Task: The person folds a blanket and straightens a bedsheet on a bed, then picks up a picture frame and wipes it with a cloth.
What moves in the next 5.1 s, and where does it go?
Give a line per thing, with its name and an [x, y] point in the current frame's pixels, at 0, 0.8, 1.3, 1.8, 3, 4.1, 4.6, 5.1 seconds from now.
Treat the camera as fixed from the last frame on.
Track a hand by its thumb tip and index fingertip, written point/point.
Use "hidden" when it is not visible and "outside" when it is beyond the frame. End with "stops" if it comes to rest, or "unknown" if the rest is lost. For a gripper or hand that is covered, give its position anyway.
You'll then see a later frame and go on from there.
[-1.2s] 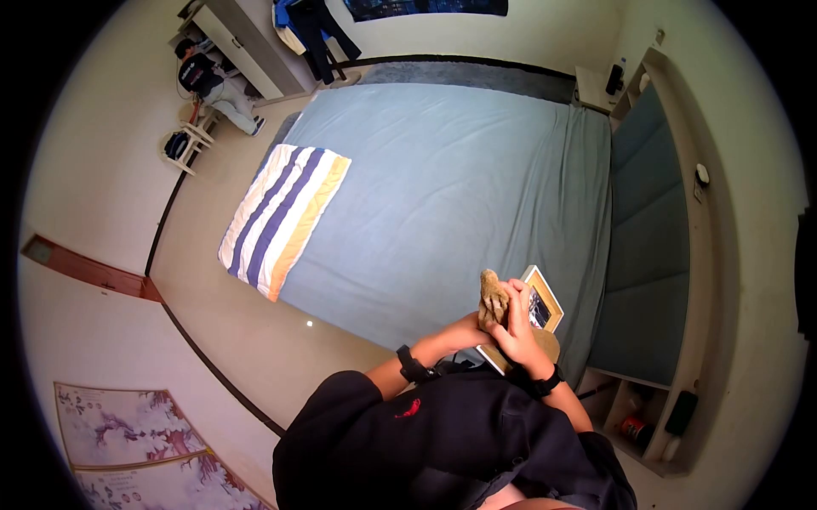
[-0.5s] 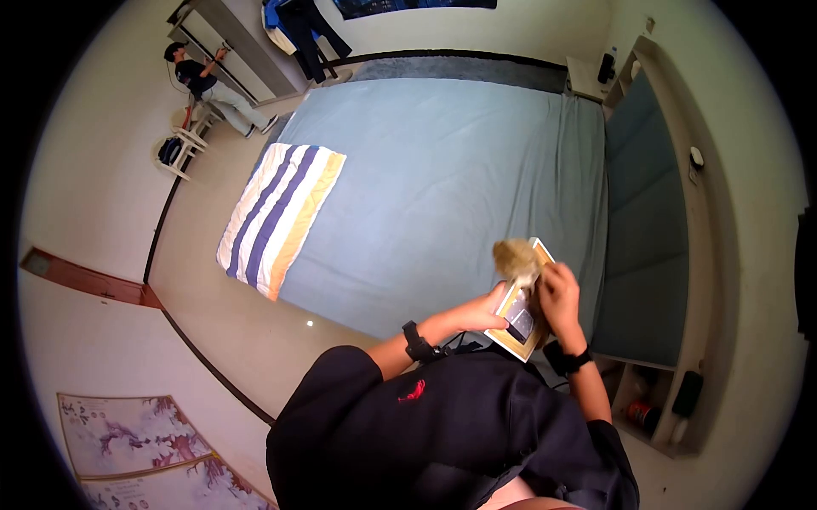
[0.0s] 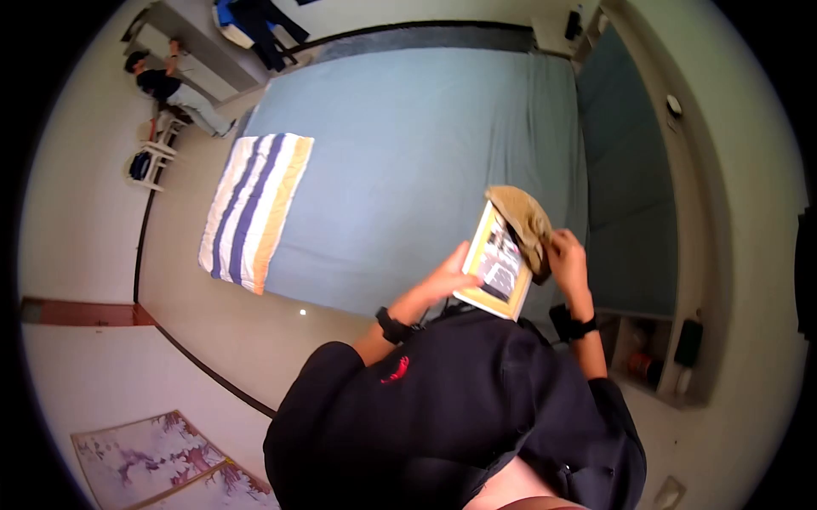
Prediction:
white and wood picture frame: [498, 261] [511, 167] [463, 137] [515, 168] [484, 284] [471, 292] [494, 332] [475, 333]
brown cleaning cloth: [525, 223] [542, 147] [533, 216] [552, 266] [558, 240] [464, 327] [568, 330] [619, 310]
left hand: [483, 278]/[483, 247] [485, 229]/[479, 167] [446, 226]/[420, 157] [495, 215]/[482, 184] [476, 232]/[479, 225] [493, 250]/[482, 241] [496, 258]/[482, 257] [482, 265]/[469, 257]
right hand: [548, 241]/[549, 236] [514, 201]/[515, 179] [547, 231]/[542, 224] [555, 220]/[592, 184] [627, 289]/[574, 228] [497, 315]/[502, 310] [562, 291]/[584, 261] [636, 300]/[678, 286]

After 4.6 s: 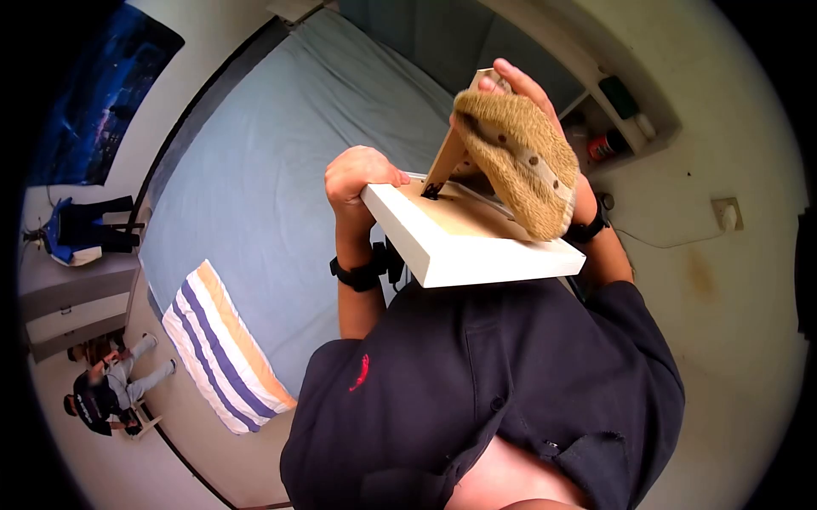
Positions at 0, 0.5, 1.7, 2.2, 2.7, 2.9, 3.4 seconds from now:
white and wood picture frame: [467, 227] [454, 244] [438, 257] [419, 244] [429, 250] [448, 255] [420, 207]
brown cleaning cloth: [521, 161] [541, 107] [409, 164] [391, 148] [391, 188] [404, 203] [460, 81]
left hand: [402, 172]/[391, 183] [397, 187]/[382, 195] [361, 200]/[355, 211] [350, 197]/[343, 205] [370, 201]/[359, 204] [370, 203]/[358, 205] [361, 195]/[361, 196]
right hand: [481, 138]/[471, 98] [544, 87]/[564, 43] [453, 186]/[423, 199] [428, 166]/[409, 175] [453, 173]/[420, 174] [461, 183]/[436, 190] [495, 59]/[465, 41]

